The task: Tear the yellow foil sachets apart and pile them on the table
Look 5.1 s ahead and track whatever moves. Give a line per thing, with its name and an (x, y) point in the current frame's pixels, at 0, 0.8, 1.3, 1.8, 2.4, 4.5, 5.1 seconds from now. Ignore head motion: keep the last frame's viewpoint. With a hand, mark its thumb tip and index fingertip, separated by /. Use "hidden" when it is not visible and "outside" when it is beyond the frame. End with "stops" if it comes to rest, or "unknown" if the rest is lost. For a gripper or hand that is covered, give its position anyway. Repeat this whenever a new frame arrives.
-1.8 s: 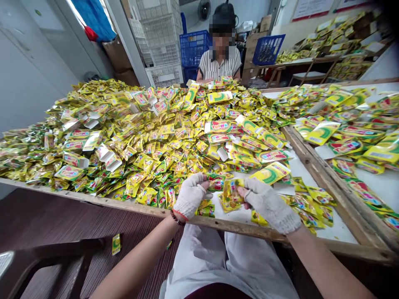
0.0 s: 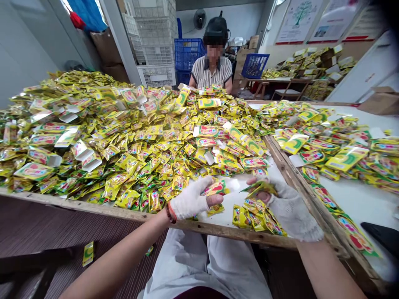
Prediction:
small yellow printed carton: (216, 189) (211, 201) (219, 205) hidden hidden hidden hidden
bunch of yellow foil sachets: (261, 189) (228, 199) hidden hidden hidden hidden hidden
bunch of yellow foil sachets: hidden hidden hidden (212, 204) (212, 203) (231, 189) (223, 196)
left hand: (223, 201)/(219, 194) (204, 209)/(210, 189) (216, 218)/(216, 192) (159, 188)/(161, 186) (186, 185)/(180, 178) (197, 203)/(198, 182) (201, 208)/(203, 185)
right hand: (254, 192)/(251, 185) (228, 198)/(226, 199) (223, 210)/(228, 221) (270, 171)/(264, 167) (213, 199)/(217, 202) (230, 189)/(230, 181) (223, 198)/(226, 204)

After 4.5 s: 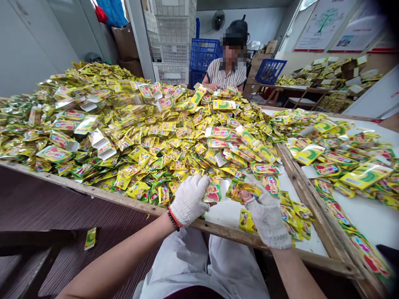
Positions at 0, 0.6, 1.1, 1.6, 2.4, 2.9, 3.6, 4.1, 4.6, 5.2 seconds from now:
bunch of yellow foil sachets: (242, 192) (233, 198) hidden hidden hidden hidden hidden hidden hidden hidden
small yellow printed carton: (211, 194) (216, 199) (222, 205) hidden hidden hidden hidden hidden hidden hidden
bunch of yellow and green foil sachets: hidden hidden hidden hidden (237, 187) (224, 202) (232, 191) (239, 183) (238, 184) (235, 190)
small yellow printed carton: hidden hidden hidden hidden hidden hidden hidden (214, 174) (219, 183) (221, 193)
left hand: (206, 202)/(208, 181) (209, 207)/(213, 185) (220, 213)/(220, 194) (188, 178)/(192, 176) (198, 171)/(197, 169) (225, 194)/(221, 192) (215, 149)/(217, 143) (209, 184)/(209, 172) (217, 193)/(219, 177) (216, 199)/(223, 182)
right hand: (241, 191)/(241, 185) (233, 200)/(236, 206) (224, 211)/(224, 219) (309, 176)/(303, 174) (241, 184)/(243, 194) (230, 192)/(228, 198) (229, 188)/(228, 185) (241, 180)/(239, 183) (237, 182)/(238, 178) (233, 188)/(233, 186)

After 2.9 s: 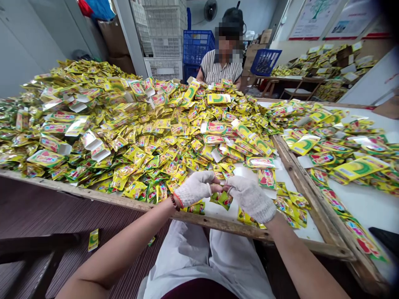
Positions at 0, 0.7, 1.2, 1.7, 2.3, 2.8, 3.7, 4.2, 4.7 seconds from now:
bunch of yellow and green foil sachets: (221, 197) (229, 186) (236, 178) (235, 179) (232, 185) (232, 183) (240, 184) (234, 191) hidden
small yellow printed carton: hidden hidden (211, 169) (217, 179) (219, 187) (218, 187) (220, 184) (220, 187) (224, 181)
left hand: (222, 189)/(218, 187) (211, 145)/(213, 139) (206, 179)/(206, 167) (214, 188)/(216, 172) (214, 195)/(220, 177) (217, 195)/(221, 177) (216, 193)/(221, 175) (215, 194)/(222, 176) (216, 190)/(220, 174)
right hand: (227, 187)/(225, 193) (226, 183)/(226, 180) (238, 175)/(236, 177) (234, 177)/(235, 173) (230, 182)/(230, 180) (234, 182)/(236, 184) (238, 182)/(239, 179) (234, 189)/(232, 184) (234, 185)/(231, 185)

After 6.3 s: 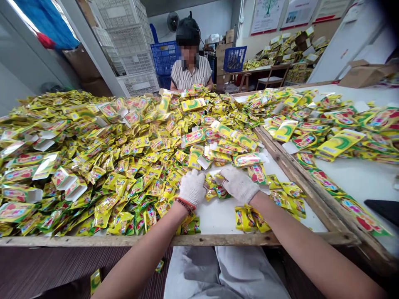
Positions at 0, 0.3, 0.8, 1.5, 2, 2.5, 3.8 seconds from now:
bunch of yellow foil sachets: (218, 178) (217, 177) (235, 168) (220, 172) (221, 181) (225, 173) hidden
left hand: (206, 185)/(203, 181) (212, 186)/(205, 181) (223, 189)/(214, 184) (218, 178)/(212, 175) (219, 182)/(221, 175) (205, 162)/(204, 159) (207, 189)/(201, 174)
right hand: (225, 181)/(221, 179) (226, 182)/(220, 177) (236, 163)/(232, 163) (229, 168)/(227, 168) (225, 173)/(225, 176) (221, 173)/(222, 170) unknown

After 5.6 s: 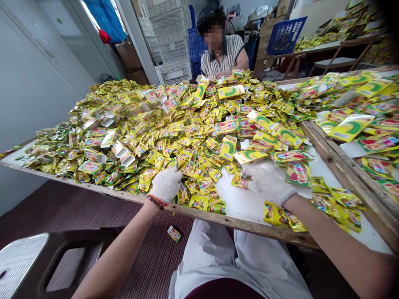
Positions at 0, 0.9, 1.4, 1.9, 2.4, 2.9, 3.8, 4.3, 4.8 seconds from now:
bunch of yellow foil sachets: (241, 180) (243, 166) (284, 153) (255, 170) (267, 157) (253, 173) hidden hidden hidden
left hand: (178, 181)/(179, 181) (242, 170)/(230, 168) (244, 156)/(244, 156) (237, 179)/(248, 150) (237, 177)/(232, 159) (234, 184)/(235, 167) (232, 180)/(235, 165) (240, 172)/(235, 164) (202, 152)/(203, 151)
right hand: (244, 181)/(244, 177) (243, 169)/(248, 170) (280, 146)/(276, 148) (250, 171)/(244, 167) (265, 154)/(263, 149) (252, 171)/(253, 172) (253, 179)/(255, 181) (245, 172)/(256, 180) unknown

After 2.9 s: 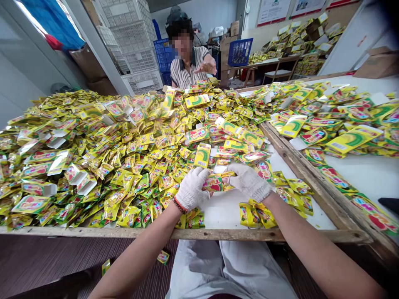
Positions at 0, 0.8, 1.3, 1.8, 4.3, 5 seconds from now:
bunch of yellow foil sachets: hidden hidden hidden hidden (229, 165) (226, 173)
small yellow printed carton: hidden hidden hidden hidden (207, 171) (214, 179)
left hand: (211, 193)/(210, 176) (209, 189)/(209, 174) (213, 181)/(208, 173) (176, 164)/(178, 162) (211, 179)/(205, 165) (207, 186)/(209, 173)
right hand: (224, 177)/(226, 178) (226, 186)/(227, 188) (218, 180)/(229, 186) unknown

